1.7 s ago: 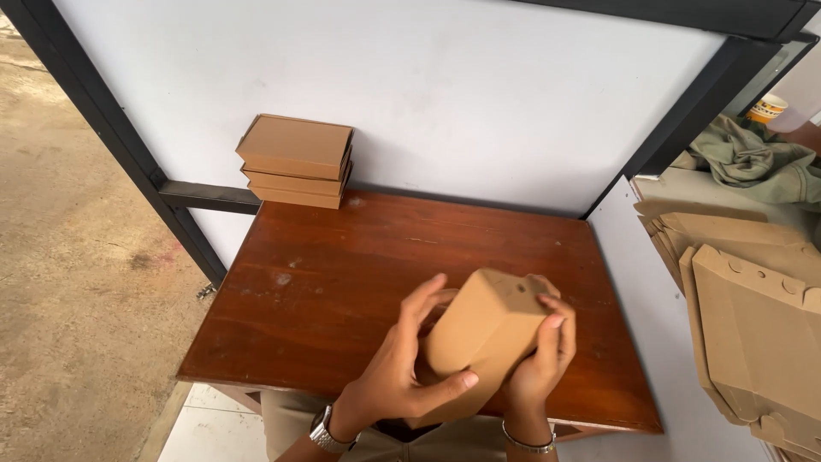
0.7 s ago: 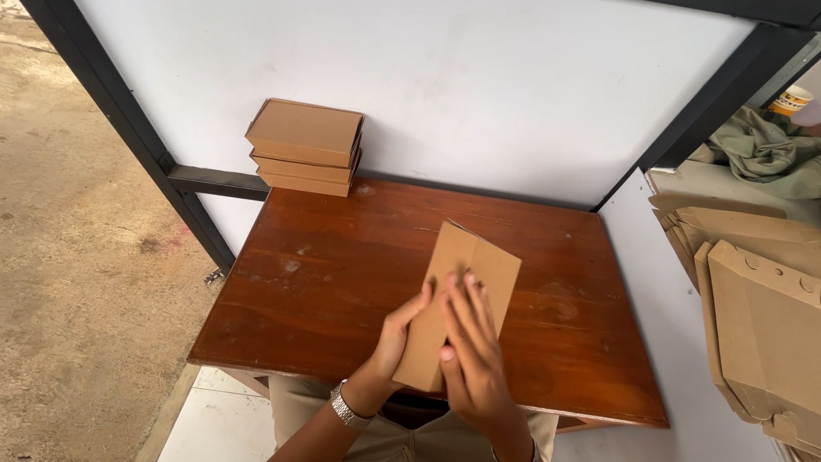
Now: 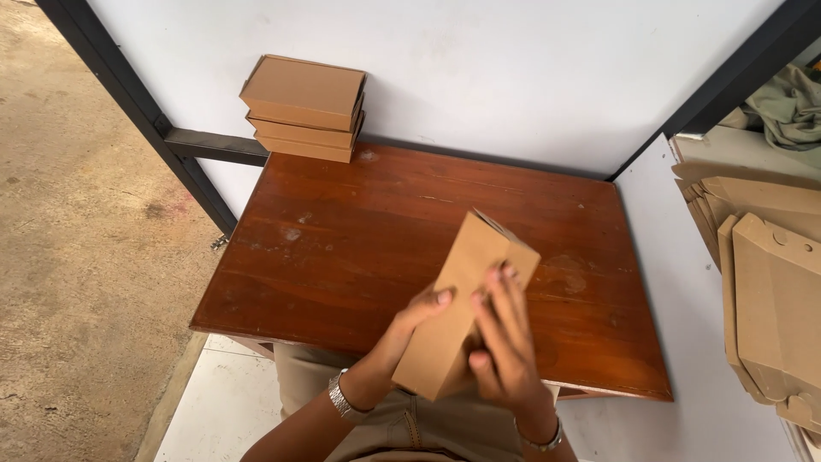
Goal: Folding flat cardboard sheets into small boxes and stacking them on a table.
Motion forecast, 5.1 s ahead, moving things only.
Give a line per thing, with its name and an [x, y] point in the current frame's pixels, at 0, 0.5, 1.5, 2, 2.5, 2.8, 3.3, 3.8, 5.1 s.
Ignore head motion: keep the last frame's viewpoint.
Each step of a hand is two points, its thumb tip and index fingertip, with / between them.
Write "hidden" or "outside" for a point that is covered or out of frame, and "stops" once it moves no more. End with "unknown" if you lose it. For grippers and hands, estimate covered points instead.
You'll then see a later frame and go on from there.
folded brown cardboard box: [464, 305] [457, 295] [467, 277] [531, 295] [513, 286] [491, 262] [481, 264] [473, 237] [302, 74]
left hand: [452, 295]/[485, 286] [430, 249]/[480, 256] [426, 238]/[471, 249] [456, 257]/[471, 218] [460, 266]/[475, 261] [458, 242]/[485, 258] [440, 240]/[471, 250] [443, 257]/[430, 208] [323, 83]/[225, 75]
right hand: [479, 358]/[478, 295] [519, 306]/[515, 259] [471, 351]/[523, 294] [572, 356]/[612, 325] [588, 303]/[562, 265] [471, 369]/[485, 290] [472, 379]/[482, 301] [511, 299]/[524, 269] [510, 285]/[505, 265]

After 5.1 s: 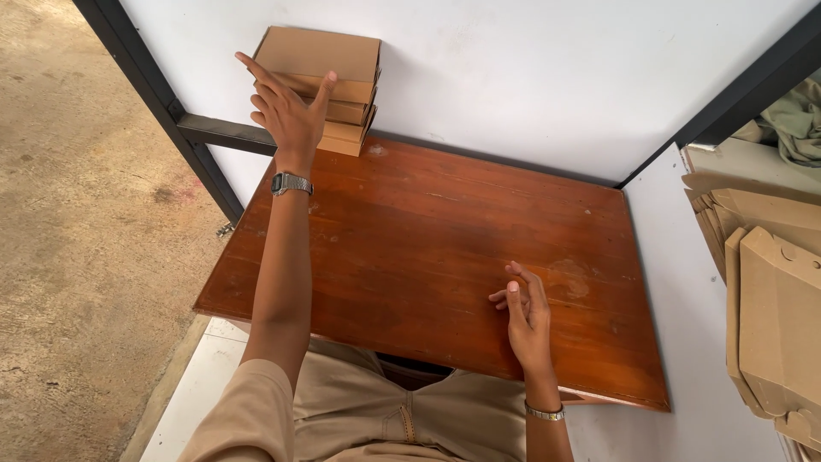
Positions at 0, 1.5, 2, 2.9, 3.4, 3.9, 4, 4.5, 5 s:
flat die-cut cardboard sheet: [784, 327] [784, 327] [784, 327] outside outside outside outside outside hidden
left hand: [338, 74]/[241, 60] [318, 113]/[250, 75] [306, 128]/[282, 139] [338, 154]/[317, 175] [340, 160]/[319, 180] [398, 182]/[387, 186] [474, 219]/[464, 215] [714, 413]/[793, 415] [709, 298]/[747, 296]
right hand: [513, 284]/[509, 264] [508, 285]/[504, 268] [510, 285]/[506, 267] [754, 336]/[772, 340] outside unknown

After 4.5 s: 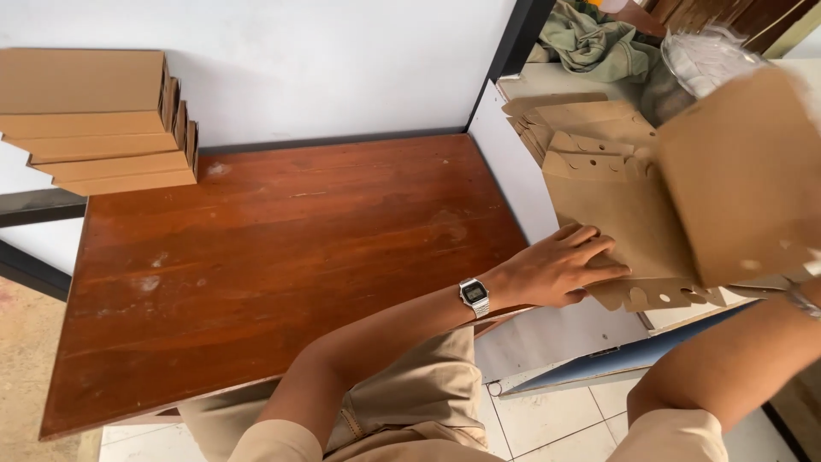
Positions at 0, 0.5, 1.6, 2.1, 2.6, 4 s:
flat die-cut cardboard sheet: [744, 180] hidden [364, 289] [380, 330] [384, 332] [378, 339]
left hand: [580, 292]/[623, 271] [542, 208]/[567, 195] [299, 205]/[304, 201] [323, 218]/[324, 219] [320, 217]/[328, 226] [314, 219]/[325, 233]

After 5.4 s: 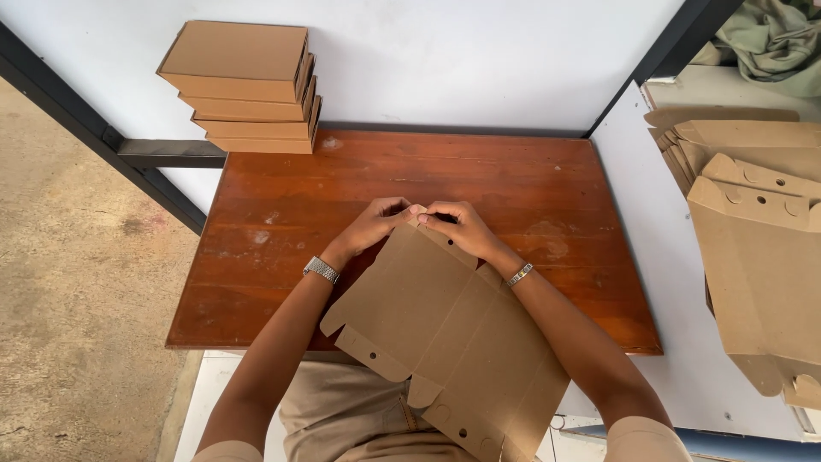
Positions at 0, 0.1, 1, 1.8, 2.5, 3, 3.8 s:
flat die-cut cardboard sheet: [443, 340] [442, 335] [444, 332] [445, 311] [456, 273] [444, 273] [448, 292]
left hand: [417, 203]/[417, 218] [415, 202]/[417, 218] [413, 200]/[417, 215] [414, 184]/[409, 186] [414, 162]/[420, 147] [418, 168]/[421, 153] [423, 193]/[420, 181]
right hand: [419, 215]/[421, 226] [418, 215]/[419, 226] [416, 217]/[419, 229] [421, 199]/[416, 190] [439, 158]/[430, 156] [432, 168]/[421, 151] [431, 205]/[426, 177]

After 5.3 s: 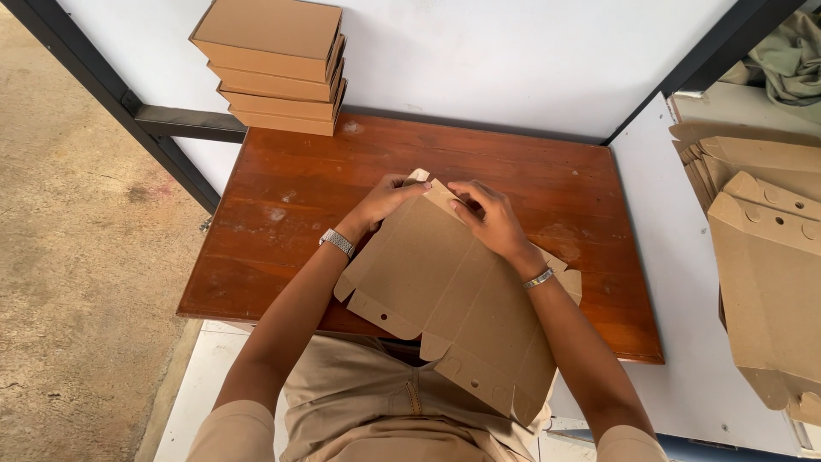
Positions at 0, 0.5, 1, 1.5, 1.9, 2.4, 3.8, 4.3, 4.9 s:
flat die-cut cardboard sheet: [455, 293] [456, 286] [453, 276] [454, 265] [453, 266] [450, 279] stops
left hand: [438, 188]/[431, 197] [415, 156]/[424, 182] [403, 164]/[402, 170] [410, 176]/[407, 160] [430, 209]/[440, 199] [443, 215]/[440, 204] [445, 214]/[445, 210] [444, 214]/[445, 211] [450, 223]/[441, 217]
right hand: [454, 203]/[449, 188] [509, 184]/[503, 180] [502, 198]/[498, 200] [472, 213]/[476, 196] [463, 210]/[469, 192] [451, 215]/[453, 204] [454, 210]/[456, 216] stops

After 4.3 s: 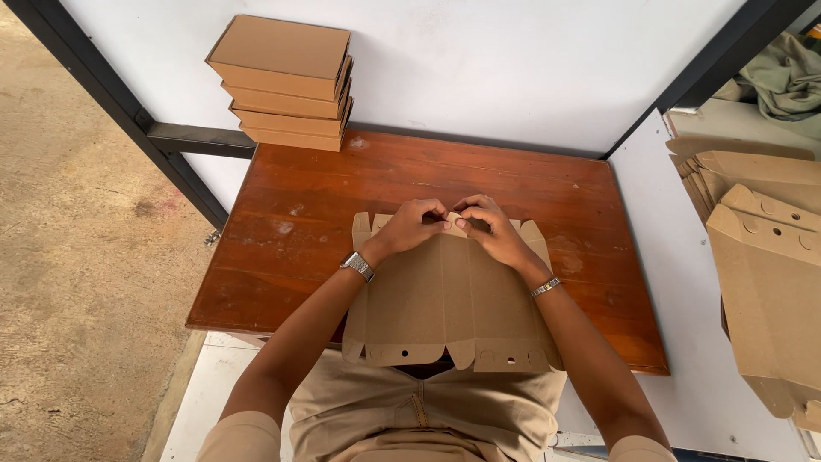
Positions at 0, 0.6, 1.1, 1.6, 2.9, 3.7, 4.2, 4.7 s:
left hand: [448, 226]/[448, 223] [454, 235]/[444, 229] [454, 233]/[439, 229] [452, 240]/[441, 231] [453, 236]/[441, 230] [436, 212]/[437, 215] [445, 215]/[456, 205] [439, 209]/[450, 195]
right hand: [456, 224]/[460, 228] [453, 226]/[459, 230] [454, 225]/[459, 230] [452, 235]/[455, 229] [455, 228]/[459, 229] [481, 213]/[474, 202] [474, 214]/[465, 212] [525, 177]/[504, 180]

